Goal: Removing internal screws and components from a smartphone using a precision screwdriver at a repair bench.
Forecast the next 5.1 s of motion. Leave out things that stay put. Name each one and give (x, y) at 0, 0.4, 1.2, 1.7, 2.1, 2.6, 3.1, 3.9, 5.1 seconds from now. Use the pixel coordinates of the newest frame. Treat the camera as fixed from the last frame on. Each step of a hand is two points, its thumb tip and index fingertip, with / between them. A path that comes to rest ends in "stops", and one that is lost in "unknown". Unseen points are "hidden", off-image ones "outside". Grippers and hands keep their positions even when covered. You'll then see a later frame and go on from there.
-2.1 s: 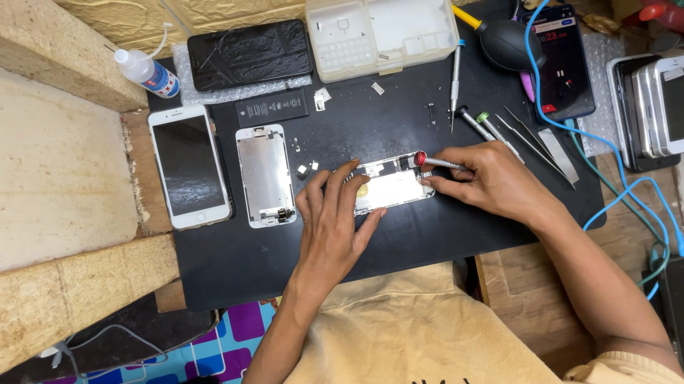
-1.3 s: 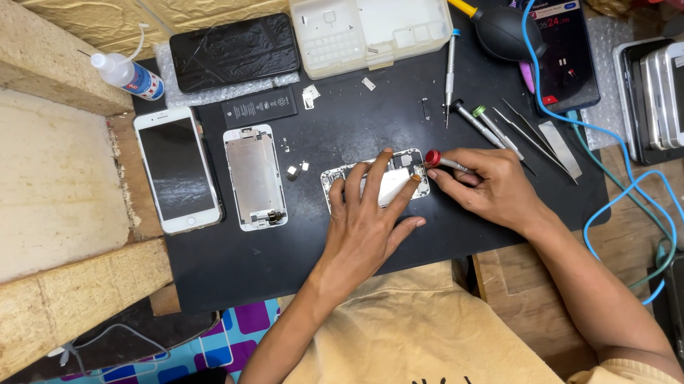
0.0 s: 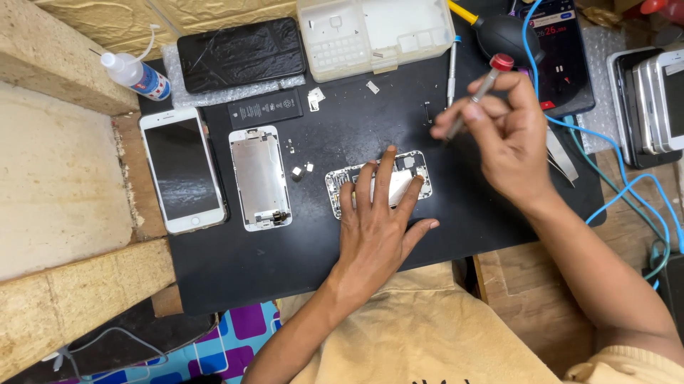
red-capped precision screwdriver: (476, 98) (453, 85) (448, 83) (449, 85) (450, 86) (472, 142) (467, 143) (448, 167) (444, 162)
right hand: (469, 105)/(477, 100) (442, 83)/(492, 44) (434, 85)/(475, 49) (434, 87)/(479, 52) (434, 88)/(478, 53) (460, 143)/(510, 116) (453, 143)/(499, 120) (436, 170)/(466, 157) (435, 168)/(466, 151)

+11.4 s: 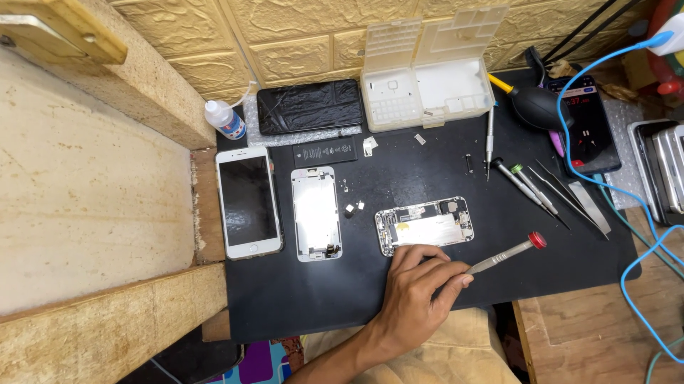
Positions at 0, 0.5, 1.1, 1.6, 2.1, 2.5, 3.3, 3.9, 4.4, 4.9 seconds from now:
red-capped precision screwdriver: (500, 257) (501, 255) (510, 255) (523, 155) (497, 150) (490, 152) (499, 148) (505, 155) (514, 190) (515, 194)
left hand: (469, 275)/(469, 271) (468, 275)/(467, 268) (474, 271)/(475, 265) (463, 250)/(446, 217) (466, 248)/(445, 210) (467, 249)/(443, 211) (467, 250)/(443, 211) (465, 250)/(443, 211) (470, 251)/(445, 212) (473, 250)/(453, 209)

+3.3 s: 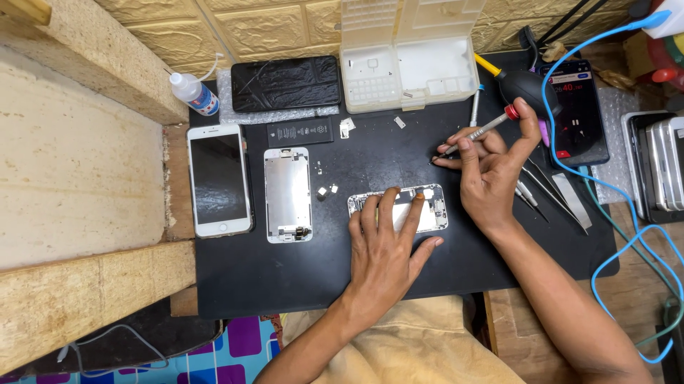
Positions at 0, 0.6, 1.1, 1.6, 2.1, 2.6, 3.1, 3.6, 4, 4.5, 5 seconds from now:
red-capped precision screwdriver: (478, 133) (483, 140) (490, 178) (490, 182) (484, 197) (478, 200) (474, 205) stops
right hand: (464, 136)/(514, 103) (468, 144)/(524, 110) (471, 182)/(537, 152) (471, 185)/(534, 156) (468, 199)/(525, 173) (462, 203)/(512, 179) (459, 206)/(504, 187) (459, 209)/(504, 192) (460, 209)/(505, 194) (460, 211)/(503, 197) (459, 210)/(499, 195)

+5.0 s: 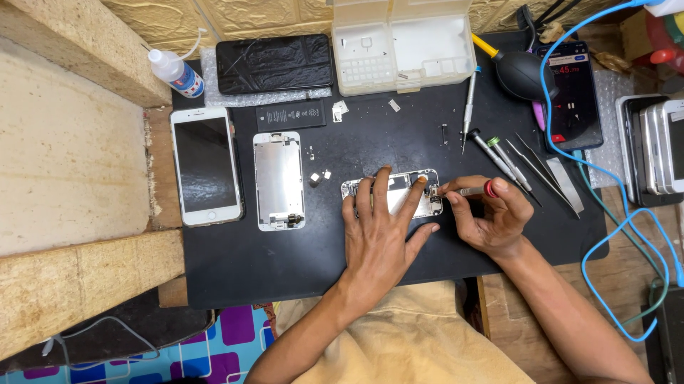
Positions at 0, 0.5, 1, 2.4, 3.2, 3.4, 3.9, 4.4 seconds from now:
red-capped precision screwdriver: (469, 191) (463, 190) (461, 192) (532, 110) (465, 121) (482, 115) (499, 116) (459, 126)
right hand: (455, 195)/(497, 178) (449, 195)/(488, 175) (445, 193)/(480, 179) (522, 127)/(515, 104) (457, 143)/(452, 124) (468, 135)/(464, 122) (484, 127)/(475, 124) (450, 146)/(441, 121)

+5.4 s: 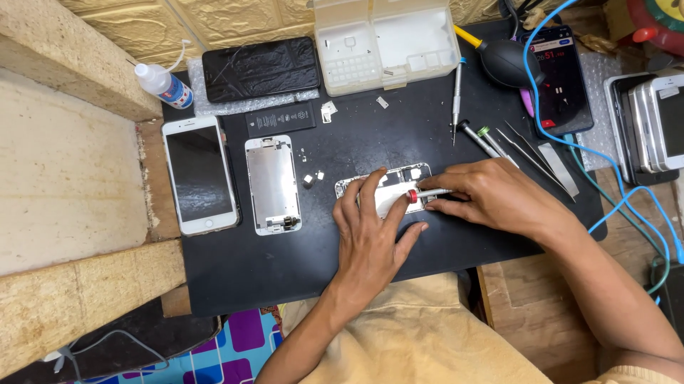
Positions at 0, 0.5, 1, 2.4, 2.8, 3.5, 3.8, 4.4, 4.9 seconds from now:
red-capped precision screwdriver: (432, 193) (439, 196) (439, 198) (440, 195) (439, 196) (440, 201) (441, 204) (447, 194) (438, 206)

